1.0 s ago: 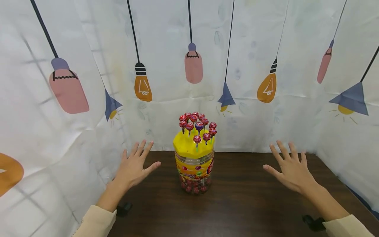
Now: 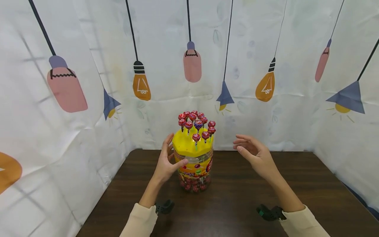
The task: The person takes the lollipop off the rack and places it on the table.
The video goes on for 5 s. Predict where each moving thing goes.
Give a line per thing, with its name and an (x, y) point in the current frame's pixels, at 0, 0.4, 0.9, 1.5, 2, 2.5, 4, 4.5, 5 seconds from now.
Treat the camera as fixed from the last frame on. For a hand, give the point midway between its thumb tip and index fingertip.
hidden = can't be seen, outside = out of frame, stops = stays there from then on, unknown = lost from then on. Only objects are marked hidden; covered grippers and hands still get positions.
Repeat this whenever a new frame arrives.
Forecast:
red lollipop with green stick: (211, 125) (211, 125) (211, 125) (212, 124) (212, 123) (221, 121) (234, 155) (235, 161) (235, 165)
right hand: (232, 143) (223, 128) (212, 123) (206, 124) (206, 121) (215, 119) (228, 154) (230, 161) (230, 166)

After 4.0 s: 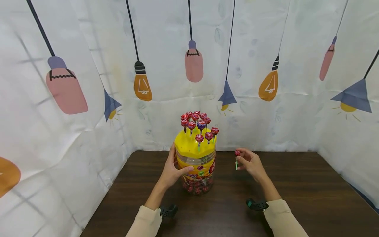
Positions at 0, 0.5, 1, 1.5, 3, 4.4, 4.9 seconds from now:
red lollipop with green stick: (237, 155) (239, 162) (238, 166) (238, 168) stops
red lollipop with green stick: (214, 133) (214, 133) (214, 133) (214, 133) (214, 133) (214, 131) (218, 126)
right hand: (231, 154) (233, 161) (233, 166) (233, 168) (225, 143) (208, 130) (212, 125)

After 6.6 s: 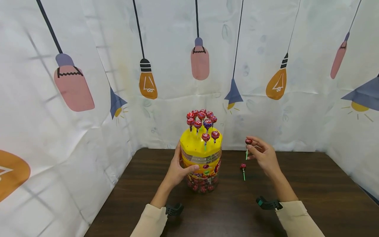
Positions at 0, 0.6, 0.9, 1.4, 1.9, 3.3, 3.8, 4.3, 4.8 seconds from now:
red lollipop with green stick: (248, 144) (253, 148) (253, 152) (252, 160) (250, 165) (248, 168) stops
right hand: (243, 143) (247, 147) (248, 151) (247, 159) (245, 164) (245, 167) (242, 151) (230, 144) (214, 135)

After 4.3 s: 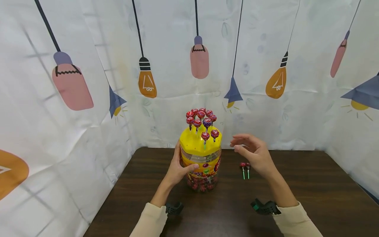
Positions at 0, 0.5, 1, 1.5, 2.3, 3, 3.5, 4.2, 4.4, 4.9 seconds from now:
red lollipop with yellow stick: (214, 136) (214, 136) (214, 136) (214, 133) (230, 133) (245, 143) (252, 145) (255, 152) (256, 155) (256, 160)
right hand: (230, 143) (214, 134) (208, 135) (209, 132) (224, 131) (240, 142) (247, 144) (250, 152) (250, 155) (251, 160)

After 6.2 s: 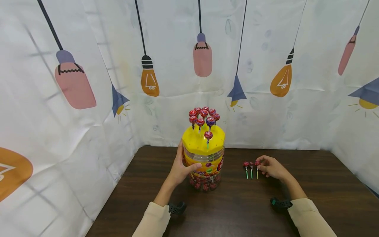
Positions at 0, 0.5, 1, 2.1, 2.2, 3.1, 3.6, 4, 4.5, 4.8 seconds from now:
red lollipop with green stick: (208, 137) (208, 137) (208, 137) (208, 137) (208, 137) (208, 136) (213, 130) (223, 133) (238, 140) (247, 144)
right hand: (252, 166) (253, 167) (250, 151) (207, 135) (206, 136) (202, 134) (207, 129) (217, 131) (233, 139) (241, 142)

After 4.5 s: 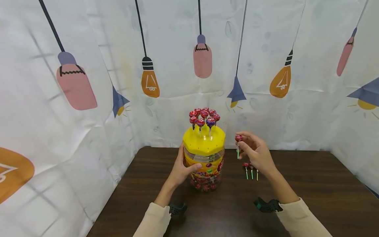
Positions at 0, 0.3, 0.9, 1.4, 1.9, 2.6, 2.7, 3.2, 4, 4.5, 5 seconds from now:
red lollipop with green stick: (238, 141) (247, 144) (256, 147) (261, 149) (263, 155) (264, 165) (264, 165) (263, 167) stops
right hand: (233, 140) (241, 143) (252, 145) (257, 147) (258, 155) (259, 164) (259, 165) (259, 167) (261, 167) (255, 151) (237, 141)

